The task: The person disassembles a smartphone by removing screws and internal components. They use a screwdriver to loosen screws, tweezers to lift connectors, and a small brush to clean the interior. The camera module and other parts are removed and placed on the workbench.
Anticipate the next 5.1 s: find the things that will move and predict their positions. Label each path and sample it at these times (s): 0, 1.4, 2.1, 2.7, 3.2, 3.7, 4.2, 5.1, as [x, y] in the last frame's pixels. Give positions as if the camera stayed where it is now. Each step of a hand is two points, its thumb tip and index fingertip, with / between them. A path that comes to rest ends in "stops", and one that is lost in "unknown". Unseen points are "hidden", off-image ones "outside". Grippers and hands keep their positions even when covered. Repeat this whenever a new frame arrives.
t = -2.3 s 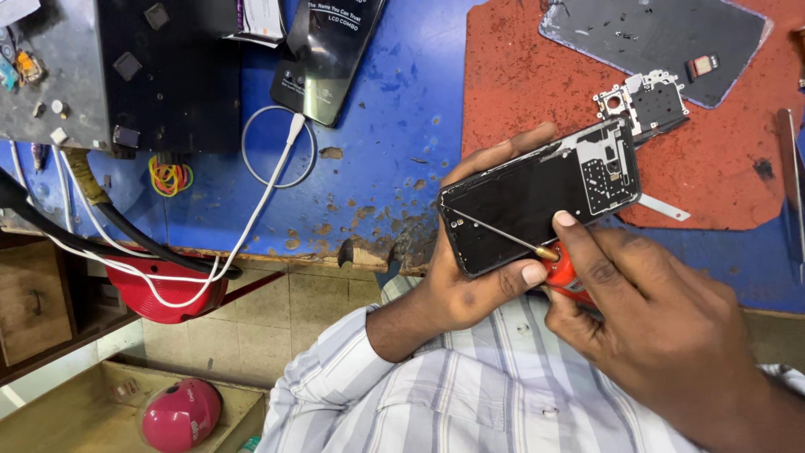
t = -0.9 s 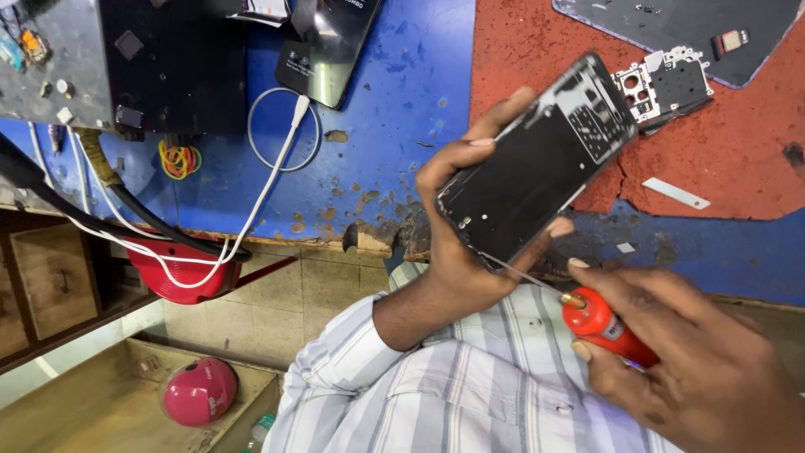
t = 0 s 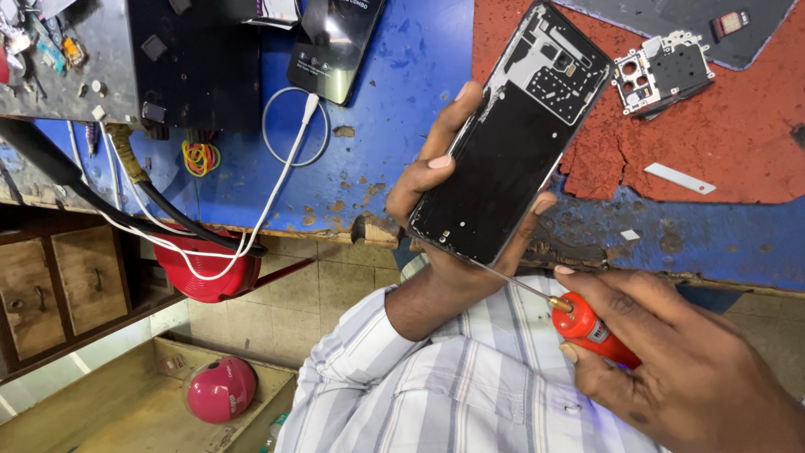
black smartphone frame: [512, 136] [524, 144] [514, 164] [559, 168] [564, 182] [548, 262] [538, 262] [523, 226]
red electric rotary tool: [592, 331] [595, 331] outside hidden hidden hidden hidden outside
left hand: [554, 201]/[453, 164] [554, 213]/[466, 164] [522, 240]/[452, 117] [540, 235]/[495, 104] [518, 231]/[502, 96] [501, 250]/[571, 202] [487, 243]/[573, 195] [459, 220]/[531, 117]
right hand: [572, 363]/[570, 279] [584, 353]/[579, 280] outside [669, 192]/[669, 175] [692, 216]/[726, 203] [573, 193]/[579, 158] [569, 166]/[570, 154] [759, 163]/[764, 143]

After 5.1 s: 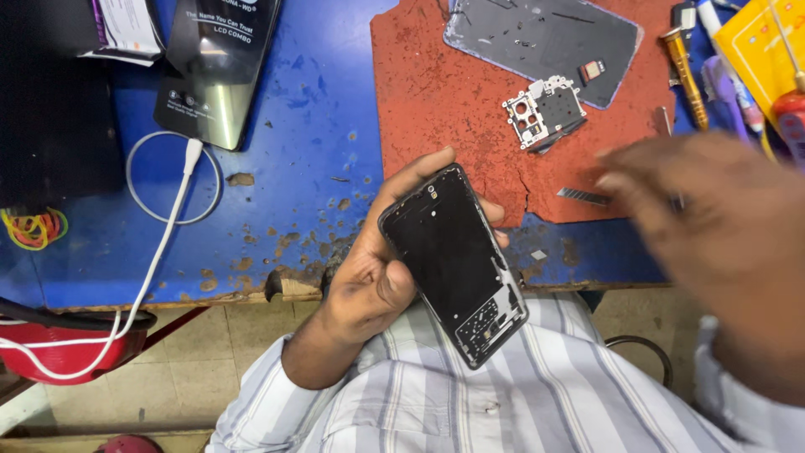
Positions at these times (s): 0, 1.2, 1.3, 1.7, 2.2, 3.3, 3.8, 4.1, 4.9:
black smartphone frame: [453, 264] [479, 228] [478, 228] [485, 226] [493, 227] [492, 227] [492, 227] [492, 231] [489, 234]
small metal cutter blade: [584, 196] [433, 225] [424, 229] [425, 235] [425, 256] [427, 253] [424, 265] [425, 275] [423, 267]
left hand: [393, 274]/[442, 151] [439, 277]/[433, 155] [445, 275]/[433, 156] [467, 263]/[439, 165] [469, 272]/[443, 174] [468, 276]/[440, 167] [466, 278]/[448, 164] [469, 288]/[454, 163] [448, 284]/[450, 168]
right hand: [622, 176]/[623, 159] [462, 227]/[463, 209] [446, 225]/[450, 208] [441, 241]/[450, 220] [435, 262]/[445, 241] [426, 261]/[447, 236] [431, 267]/[444, 248] [429, 276]/[435, 257] [425, 270]/[441, 254]

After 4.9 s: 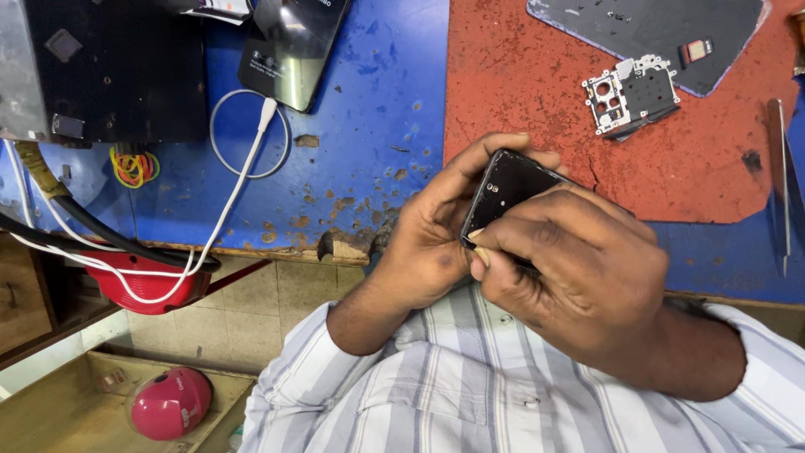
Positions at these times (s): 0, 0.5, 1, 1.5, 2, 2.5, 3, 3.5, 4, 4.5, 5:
black smartphone frame: [545, 223] [544, 229] [535, 237] [547, 237] [553, 240] [547, 244] [542, 246] stops
small metal cutter blade: [470, 244] [494, 235] [476, 229] [499, 208] [502, 208] [504, 200] [507, 190] [499, 194] [505, 182] [499, 195] [496, 197]
left hand: [493, 267]/[511, 150] [499, 275]/[517, 148] [480, 277]/[520, 156] [496, 281]/[519, 159] [506, 283]/[514, 166] [474, 268]/[509, 169] [476, 282]/[508, 165] [474, 285]/[507, 166] [474, 287]/[506, 166] stops
right hand: [472, 250]/[490, 235] [515, 239]/[522, 217] [484, 238]/[507, 218] [501, 220]/[529, 200] [503, 212]/[533, 197] [501, 211]/[534, 193] [508, 200]/[538, 183] [503, 201]/[531, 187] [499, 187]/[537, 178] [499, 201]/[531, 190] [498, 202]/[530, 191]

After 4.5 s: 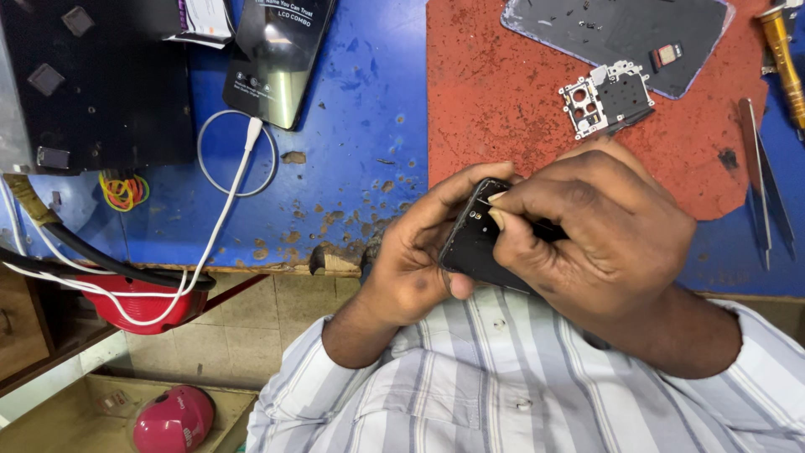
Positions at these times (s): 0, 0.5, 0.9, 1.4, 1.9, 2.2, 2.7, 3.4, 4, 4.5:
black smartphone frame: [528, 253] [526, 253] [528, 254] [523, 250] [472, 275] [466, 277] [467, 281] [460, 280] stops
small metal cutter blade: [485, 203] [482, 204] [491, 187] [525, 186] [536, 193] [520, 196] [514, 203] [509, 202] [517, 208] [511, 211]
left hand: [466, 293]/[493, 176] [467, 293]/[492, 178] [475, 295]/[490, 174] [451, 281]/[486, 151] [420, 211]/[511, 178] [417, 210]/[503, 192] [428, 219]/[510, 197] [421, 213]/[508, 200] stops
right hand: [486, 208]/[516, 196] [485, 209]/[515, 197] [488, 197]/[528, 189] [534, 192]/[554, 176] [552, 192]/[566, 174] [539, 207]/[550, 187] [522, 215]/[541, 189] [521, 205]/[535, 186] [525, 218]/[538, 192] [515, 217]/[536, 198]

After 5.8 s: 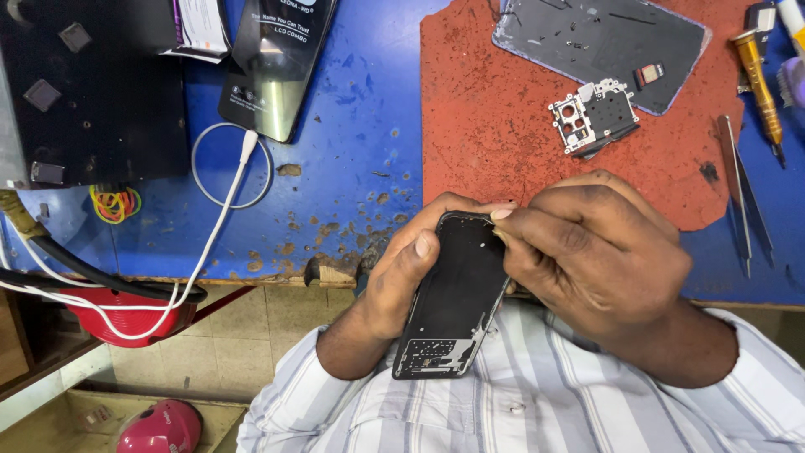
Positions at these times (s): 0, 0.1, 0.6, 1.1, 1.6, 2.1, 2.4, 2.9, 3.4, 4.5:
black smartphone frame: [453, 294] [452, 295] [454, 292] [452, 291] [453, 292] [455, 294] [454, 295] [458, 296] [464, 293] [467, 283]
left hand: [425, 232]/[501, 215] [423, 232]/[500, 215] [423, 229]/[500, 211] [425, 228]/[498, 216] [424, 229]/[504, 211] [428, 232]/[496, 215] [428, 232]/[497, 221] [437, 239]/[497, 226] [443, 242]/[503, 209] [484, 296]/[449, 158]
right hand: [497, 227]/[512, 211] [498, 225]/[511, 212] [510, 225]/[523, 208] [501, 223]/[514, 206] [509, 222]/[522, 208] [497, 225]/[512, 206] [499, 222]/[508, 203] [497, 223]/[508, 204] [512, 225]/[531, 206] [579, 227]/[563, 222]

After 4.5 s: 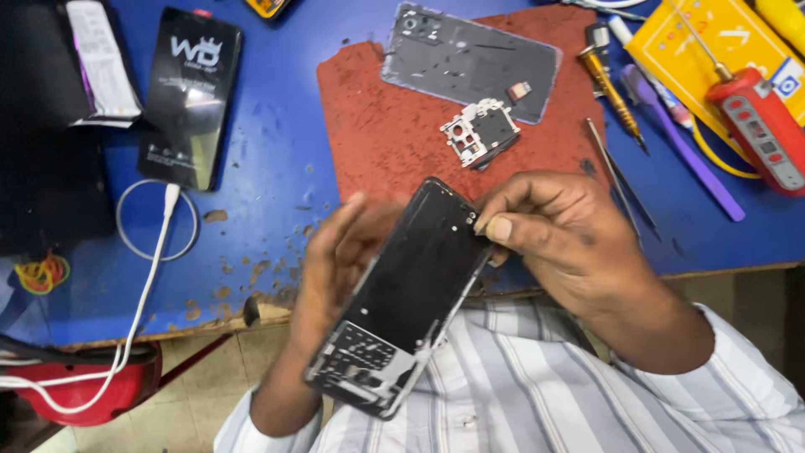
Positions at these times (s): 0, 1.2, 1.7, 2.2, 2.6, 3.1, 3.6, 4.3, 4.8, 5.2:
black smartphone frame: [402, 297] [323, 305] [350, 256] [370, 259] [373, 259] [375, 258] [370, 256] [375, 247] stops
purple toothbrush: [683, 143] [675, 110] [603, 285] [565, 231] [544, 294] [573, 250] [544, 249] [538, 271] [537, 281] [537, 273]
left hand: [410, 306]/[367, 183] [378, 380]/[329, 232] [392, 332]/[368, 190] [394, 333]/[386, 199] [389, 327]/[388, 197] [389, 332]/[392, 193] [396, 325]/[388, 203] [383, 312]/[391, 191] [385, 318]/[391, 192] [387, 319]/[392, 194]
right hand: [499, 228]/[487, 227] [684, 128]/[693, 110] [574, 291]/[579, 272] [541, 256]/[534, 241] [528, 274]/[528, 259] [543, 244]/[551, 237] [517, 254]/[515, 240] [508, 276]/[516, 268] [501, 292]/[507, 279] [506, 291]/[505, 279]

